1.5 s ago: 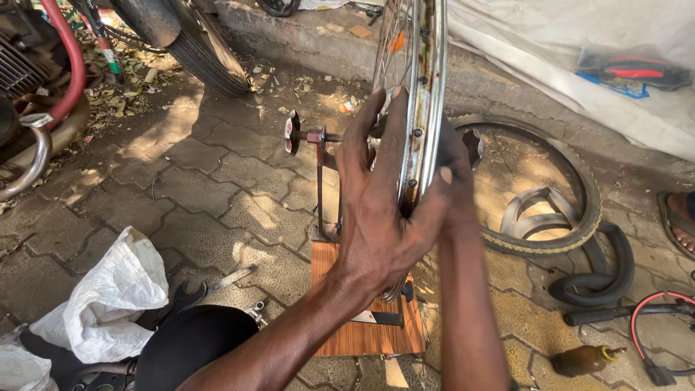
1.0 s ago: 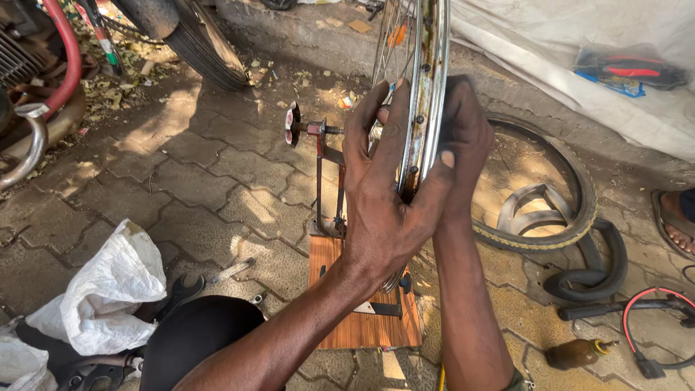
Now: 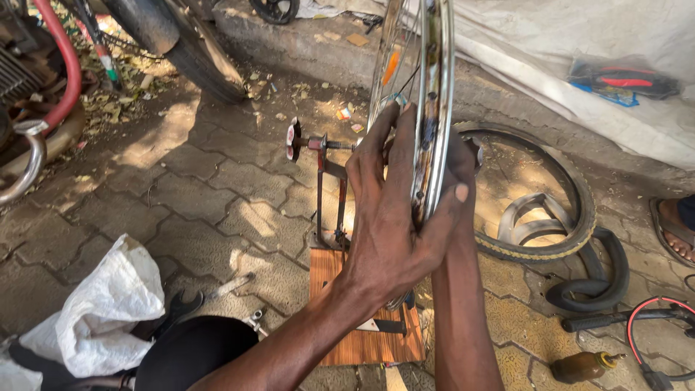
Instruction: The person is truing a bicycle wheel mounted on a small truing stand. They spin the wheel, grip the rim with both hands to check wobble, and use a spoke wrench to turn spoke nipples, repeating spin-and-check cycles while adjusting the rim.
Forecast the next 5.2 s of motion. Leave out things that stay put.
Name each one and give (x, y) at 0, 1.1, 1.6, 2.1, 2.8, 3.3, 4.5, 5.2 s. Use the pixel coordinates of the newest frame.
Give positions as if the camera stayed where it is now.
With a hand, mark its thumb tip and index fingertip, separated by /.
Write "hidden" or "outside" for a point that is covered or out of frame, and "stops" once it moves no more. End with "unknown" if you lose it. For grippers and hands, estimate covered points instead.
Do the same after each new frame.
bicycle wheel with rusty chrome rim: (421, 136) (413, 153) (412, 147) (415, 144) (416, 149) (413, 151) (419, 167) (417, 158)
left hand: (457, 194)/(405, 111) (389, 121)/(416, 154) (381, 124)/(388, 130) (446, 207)/(400, 112) (437, 200)/(402, 106) (392, 141)/(396, 113) (378, 104)/(438, 131) (404, 107)/(424, 155)
right hand: (438, 146)/(425, 132) (421, 149)/(430, 137) (414, 135)/(434, 134) (435, 163)/(427, 140) (428, 136)/(430, 107) (419, 145)/(427, 123) (409, 137)/(433, 131) (408, 164)/(427, 123)

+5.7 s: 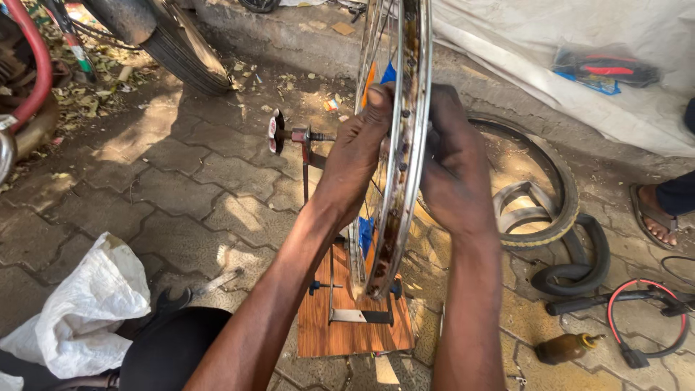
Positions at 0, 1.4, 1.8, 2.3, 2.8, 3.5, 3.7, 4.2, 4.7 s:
round silver spoke wrench: hidden (390, 116) (380, 96) hidden hidden (380, 125) (375, 110) hidden hidden
left hand: (375, 98)/(410, 126) (348, 93)/(394, 112) (407, 191)/(356, 132) (439, 190)/(387, 115) (427, 183)/(382, 105) (363, 124)/(390, 113) (357, 108)/(390, 137) (347, 94)/(400, 134) (378, 97)/(413, 133)
right hand: (389, 148)/(405, 112) (374, 123)/(404, 102) (401, 99)/(393, 80) (444, 139)/(455, 117) (409, 144)/(400, 122) (400, 130)/(403, 107) (399, 137)/(406, 119) (390, 141)/(401, 114) (399, 140)/(400, 92)

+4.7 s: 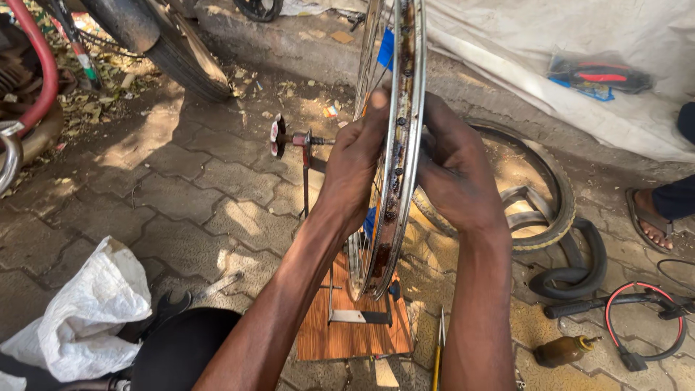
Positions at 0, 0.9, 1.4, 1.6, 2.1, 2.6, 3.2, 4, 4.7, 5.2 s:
bicycle wheel with rusty chrome rim: (394, 141) (394, 125) (394, 134) (386, 140) (371, 146) (371, 146) (376, 149) (375, 150) (374, 142) (377, 141)
round silver spoke wrench: hidden (432, 95) (436, 122) (430, 161) (414, 173) (409, 171) (446, 155) (438, 167) (410, 154) (414, 161)
left hand: (376, 103)/(410, 139) (427, 181)/(396, 125) (389, 148)/(379, 125) (363, 157)/(365, 133) (348, 159)/(340, 161) (352, 178)/(375, 169) (358, 175)/(365, 171) (358, 173)/(367, 169) (356, 171)/(363, 179) (355, 147)/(350, 97)
right hand: (396, 145)/(396, 98) (422, 106)/(433, 98) (435, 137)/(443, 113) (435, 161)/(438, 148) (417, 179)/(434, 176) (403, 178)/(414, 172) (428, 168)/(447, 159) (422, 176)/(439, 166) (414, 160)/(422, 156) (403, 175)/(423, 169)

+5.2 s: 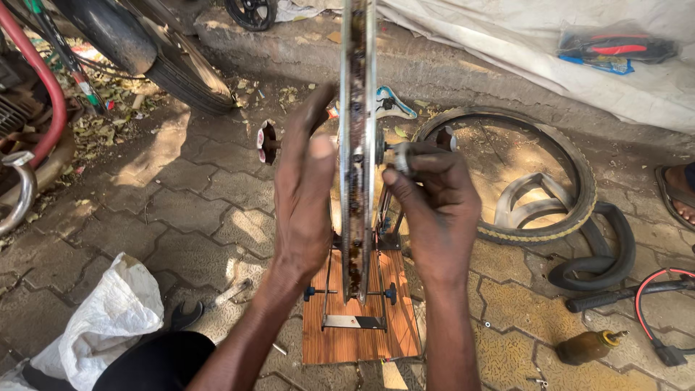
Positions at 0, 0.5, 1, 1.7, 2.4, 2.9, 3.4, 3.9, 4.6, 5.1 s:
bicycle wheel with rusty chrome rim: (357, 141) (380, 197) (375, 247) (370, 256) (373, 258) (373, 255) (368, 255) (368, 254) (363, 250) (358, 245)
round silver spoke wrench: (403, 159) (480, 176) (472, 204) (432, 258) (428, 270) (438, 265) stops
left hand: (330, 150)/(329, 99) (292, 186)/(330, 228) (347, 218)/(351, 215) (345, 232)/(360, 232) (333, 246)/(345, 245) (340, 243)/(346, 253) (348, 235)/(349, 259) (349, 237)/(352, 264) (344, 246)/(341, 252) (347, 240)/(348, 250)
right hand: (393, 173)/(413, 165) (474, 183)/(485, 186) (468, 209)/(475, 209) (428, 256)/(424, 260) (424, 267)/(421, 276) (432, 261)/(430, 271) stops

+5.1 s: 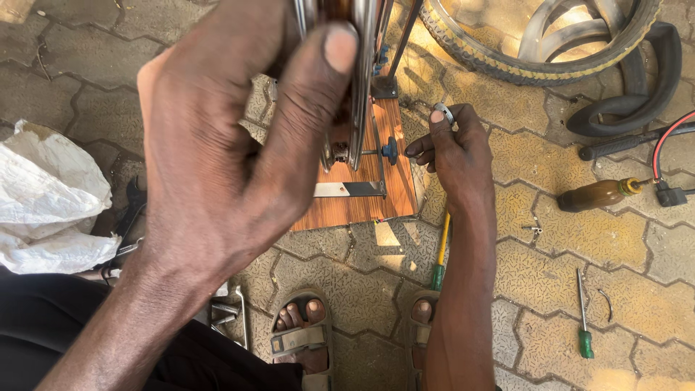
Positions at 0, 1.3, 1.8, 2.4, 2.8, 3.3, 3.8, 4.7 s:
bicycle wheel with rusty chrome rim: (345, 71) outside outside outside outside outside outside outside
round silver spoke wrench: (443, 113) (431, 68) (385, 3) hidden hidden hidden hidden hidden
left hand: (324, 58)/(328, 85) (267, 54)/(302, 108) (276, 28)/(324, 65) (387, 28)/outside outside outside outside outside
right hand: (435, 111)/(432, 121) (409, 101)/(478, 47) (373, 47)/outside outside outside outside outside outside

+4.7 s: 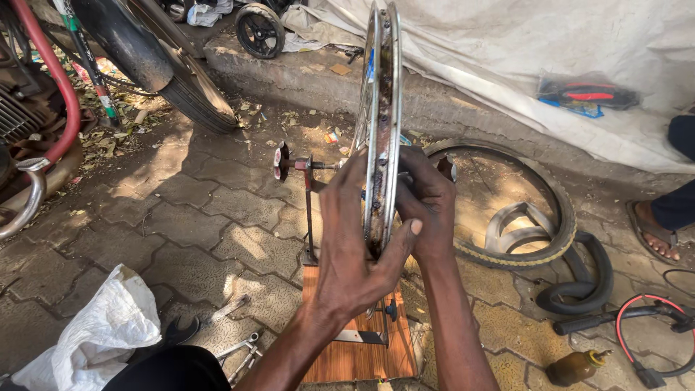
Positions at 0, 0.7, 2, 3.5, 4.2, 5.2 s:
left hand: (415, 220)/(362, 148) (411, 208)/(375, 145) (406, 205)/(378, 146) (405, 205)/(367, 165) (409, 204)/(362, 145) (383, 163)/(353, 111)
right hand: (388, 179)/(391, 150) (403, 161)/(394, 150) (393, 174)/(386, 147) (378, 178)/(376, 130) (384, 156)/(414, 169) (398, 150)/(419, 142)

